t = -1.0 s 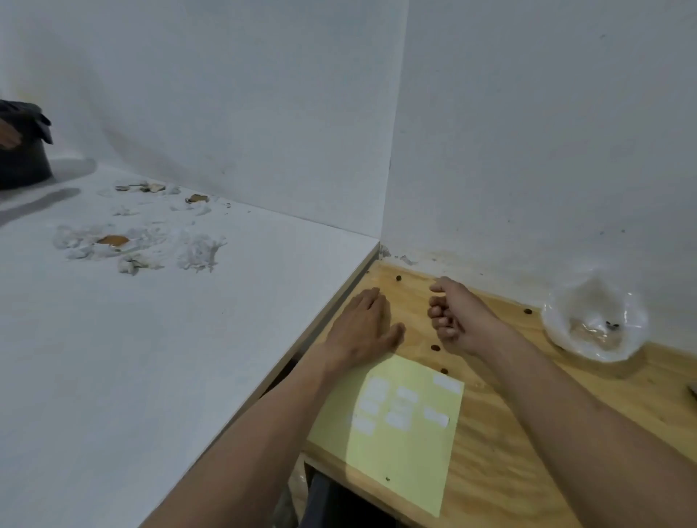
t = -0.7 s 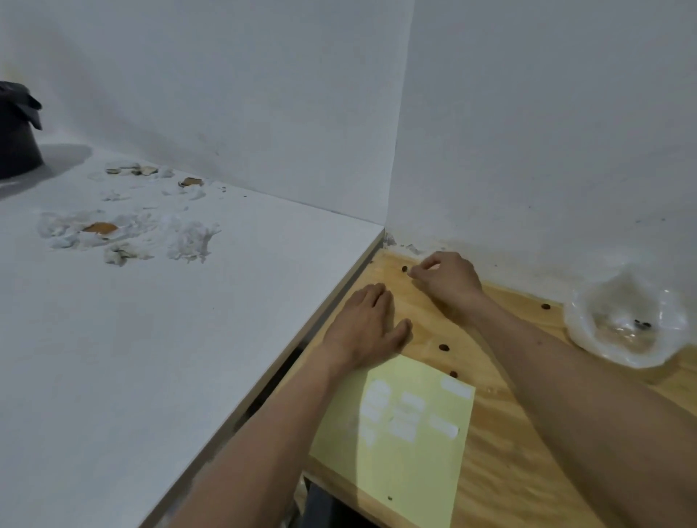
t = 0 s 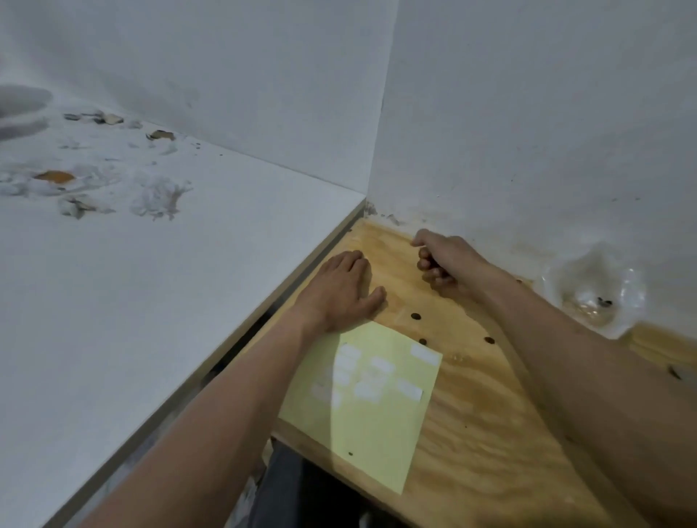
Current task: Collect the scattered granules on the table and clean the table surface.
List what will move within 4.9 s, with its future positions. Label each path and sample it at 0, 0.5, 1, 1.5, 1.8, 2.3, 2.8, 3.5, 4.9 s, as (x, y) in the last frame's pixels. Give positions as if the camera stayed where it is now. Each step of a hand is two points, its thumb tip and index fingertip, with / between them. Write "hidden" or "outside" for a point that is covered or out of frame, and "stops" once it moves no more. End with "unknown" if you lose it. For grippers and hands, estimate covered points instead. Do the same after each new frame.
left hand: (382, 288)/(365, 268) (381, 295)/(361, 284) (433, 294)/(415, 260) (430, 293)/(415, 263) (432, 293)/(417, 263) (431, 293)/(418, 264) (435, 302)/(429, 274) (426, 304)/(422, 286) (674, 483)/(622, 405)
right hand: (412, 247)/(424, 260) (409, 318)/(415, 317) (485, 279)/(485, 296) (502, 273)/(499, 280) (537, 260)/(527, 282) (519, 277)/(528, 289) (479, 347)/(487, 335) (488, 321)/(475, 334) outside

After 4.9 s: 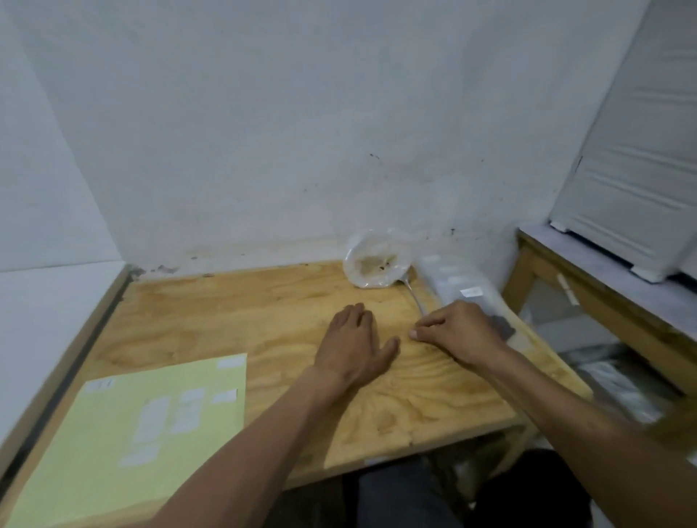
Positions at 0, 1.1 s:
clear plastic bag: (377, 259) (433, 217)
left hand: (396, 335)/(367, 310) (400, 229)/(387, 219)
right hand: (409, 333)/(415, 328) (499, 310)/(504, 303)

